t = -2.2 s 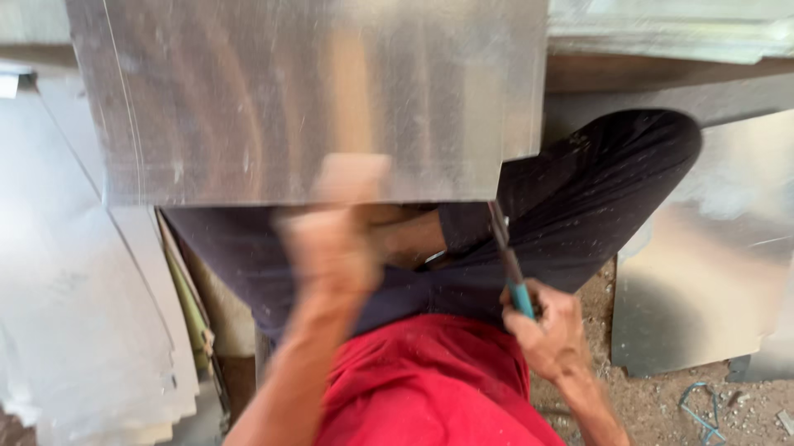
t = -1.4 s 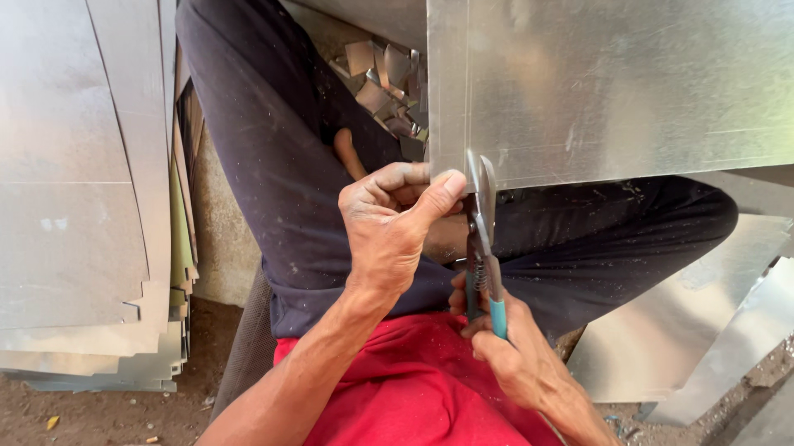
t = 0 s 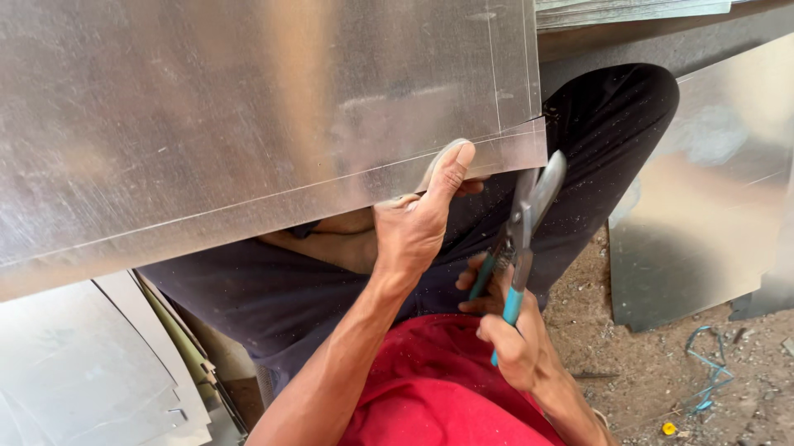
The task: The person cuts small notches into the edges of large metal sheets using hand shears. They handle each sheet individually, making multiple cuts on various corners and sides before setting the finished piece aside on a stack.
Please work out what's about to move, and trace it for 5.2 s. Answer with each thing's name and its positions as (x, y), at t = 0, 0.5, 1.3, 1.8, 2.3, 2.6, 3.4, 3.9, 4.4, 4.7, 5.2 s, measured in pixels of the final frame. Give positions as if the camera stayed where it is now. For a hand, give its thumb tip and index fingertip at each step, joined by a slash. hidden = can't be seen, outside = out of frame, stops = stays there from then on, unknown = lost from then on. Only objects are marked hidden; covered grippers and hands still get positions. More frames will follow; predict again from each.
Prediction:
hand shears with teal handles: (520, 242) (502, 225) (517, 226) (468, 252) (334, 261) (325, 253) (467, 274) (484, 238) stops
large metal sheet: (267, 118) (286, 129) (235, 110) (343, 60) (265, 100) (232, 109) (182, 153) (234, 137) (230, 141) (229, 141) (209, 141)
left hand: (463, 161)/(462, 144) (477, 161)/(471, 143) (441, 202)/(449, 189) (206, 200)/(205, 197) (209, 249)/(216, 232) (198, 248)/(206, 229) (303, 212)/(319, 227) (439, 191)/(436, 171) (443, 187)/(436, 169) (445, 187)/(438, 168) (410, 172)/(406, 159)
right hand: (486, 322)/(470, 263) (487, 308)/(471, 268) (513, 294)/(507, 292) (480, 324)/(470, 317) (367, 357)/(339, 309) (356, 345)/(336, 310) (480, 355)/(461, 314) (478, 328)/(456, 281) (475, 333)/(456, 280) (476, 328)/(460, 294) (511, 298)/(508, 293)

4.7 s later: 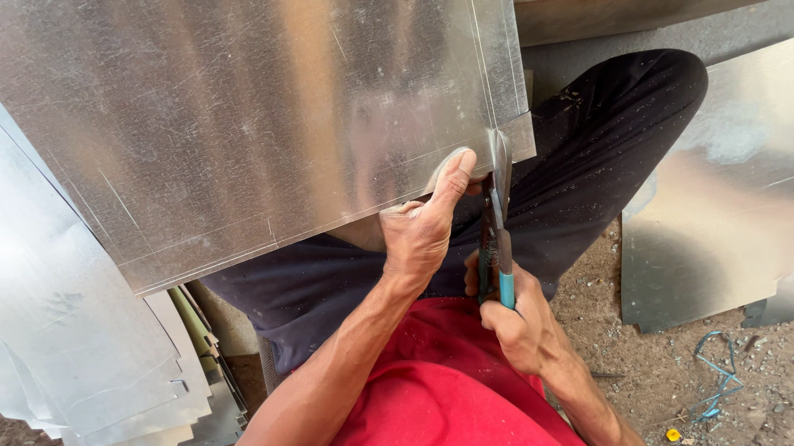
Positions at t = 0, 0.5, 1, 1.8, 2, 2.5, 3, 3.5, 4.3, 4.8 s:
hand shears with teal handles: (495, 221) (496, 228) (479, 242) (385, 227) (388, 226) (414, 233) (502, 232) (500, 213) (502, 222) (502, 308)
large metal sheet: (263, 118) (254, 114) (254, 119) (479, 20) (483, 29) (474, 26) (266, 92) (271, 111) outside (553, 94)
left hand: (467, 171)/(460, 152) (437, 150)/(432, 140) (166, 216)/(186, 200) (293, 201)/(293, 188) (295, 201)/(296, 188) (233, 116)/(273, 161) (478, 153)/(474, 140) (479, 155)/(474, 137) (439, 184)/(435, 170) (596, 292)/(575, 259)
right hand: (491, 309)/(475, 278) (524, 285)/(521, 281) (494, 304)/(491, 298) (409, 315)/(386, 270) (411, 310)/(393, 279) (443, 306)/(436, 295) (486, 315)/(464, 267) (482, 292)/(469, 265) (504, 292)/(498, 282) (492, 311)/(492, 281)

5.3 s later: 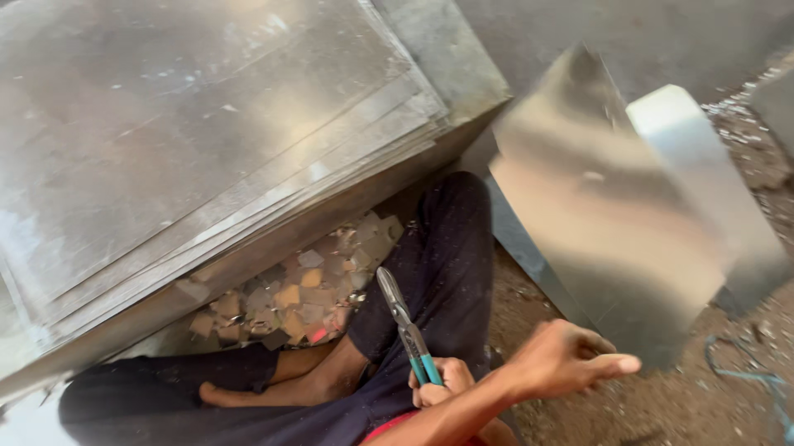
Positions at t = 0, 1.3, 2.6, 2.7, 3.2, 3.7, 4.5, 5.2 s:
hand shears with teal handles: (408, 331) (417, 325) (329, 346) (329, 346) (392, 335) (379, 324) (390, 319) (307, 359)
large metal sheet: (198, 130) (222, 148) (250, 233) (249, 232) (171, 325) (188, 331) (179, 317) (254, 235)
left hand: (621, 357)/(616, 342) (174, 333)/(164, 319) (182, 359)/(200, 366) (151, 330)/(189, 360) (285, 314)/(295, 301) (306, 305)/(315, 292) (299, 324)/(302, 314) (200, 377)/(204, 365)
right hand: (424, 391)/(414, 385) (430, 380)/(415, 375) (362, 401)/(363, 399) (363, 402)/(367, 400) (407, 410)/(385, 378) (400, 394)/(383, 367) (414, 370)/(415, 365) (344, 427)/(326, 400)

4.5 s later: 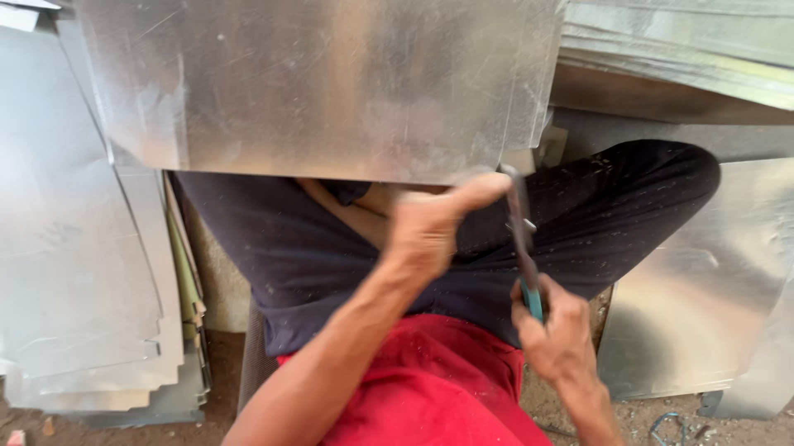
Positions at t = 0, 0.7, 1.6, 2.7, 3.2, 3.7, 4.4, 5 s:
hand shears with teal handles: (525, 245) (437, 227) (450, 217) (531, 225) (540, 237) (478, 251) (421, 215) (459, 249)
large metal sheet: (323, 87) (470, 65) (457, 60) (365, 62) (311, 47) (468, 47) (438, 53) (392, 65)
left hand: (462, 190)/(465, 181) (355, 173)/(359, 163) (334, 49)/(354, 105) (527, 164)/(522, 150) (463, 191)/(474, 168) (356, 149)/(350, 140) (341, 174)/(345, 164) (313, 130)/(339, 178)
right hand: (520, 306)/(516, 300) (447, 315)/(424, 274) (462, 298)/(456, 289) (497, 289)/(494, 285) (527, 306)/(524, 301) (476, 324)/(464, 315) (436, 302)/(418, 273) (480, 321)/(457, 293)

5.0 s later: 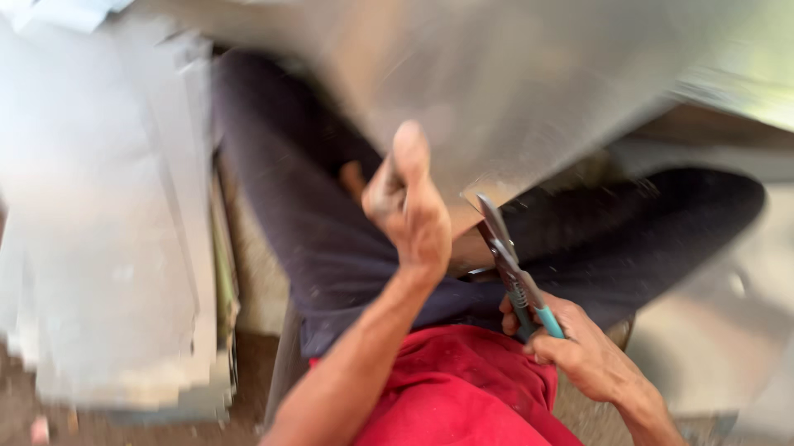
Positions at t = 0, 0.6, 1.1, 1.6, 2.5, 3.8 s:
hand shears with teal handles: (511, 266) (561, 255) (555, 258) (575, 292) (487, 232) (577, 262)
large metal sheet: (496, 81) (362, 87) (338, 69) (404, 77) (607, 78) (379, 75)
left hand: (404, 135)/(416, 184) (560, 198)/(554, 182) (547, 162)/(534, 149) (302, 120)/(307, 138) (441, 181)/(443, 169) (591, 204)/(585, 186)
right hand: (530, 341)/(504, 309) (532, 331)/(518, 291) (565, 320)/(561, 315) (546, 336)/(539, 331) (492, 319)/(471, 287) (546, 330)/(532, 299)

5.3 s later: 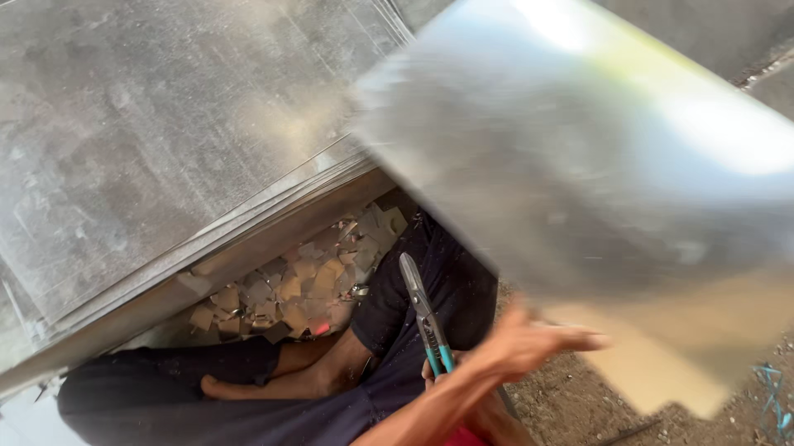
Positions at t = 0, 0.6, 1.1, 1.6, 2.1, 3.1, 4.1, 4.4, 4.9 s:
hand shears with teal handles: (426, 320) (432, 323) (391, 336) (312, 338) (319, 331) (396, 305) (406, 312) (382, 326) (323, 335)
large metal sheet: (583, 161) (587, 209) stops
large metal sheet: (174, 130) (260, 111) (260, 178) (241, 211) (237, 227) (215, 281) (201, 269) (277, 210) (286, 206)
left hand: (591, 334)/(579, 327) (152, 156)/(73, 131) (190, 347)/(201, 338) (214, 350)/(219, 336) (198, 344)/(207, 337) (339, 274)/(338, 262) (227, 338)/(233, 316) (175, 351)/(181, 344) (238, 334)/(241, 325)
right hand: (458, 374)/(451, 366) (446, 375)/(432, 371) (422, 394)/(416, 392) (348, 406)/(331, 378) (349, 386)/(351, 386) (404, 383)/(386, 346) (438, 357)/(439, 357) (413, 381)/(409, 379) (354, 399)/(334, 372)

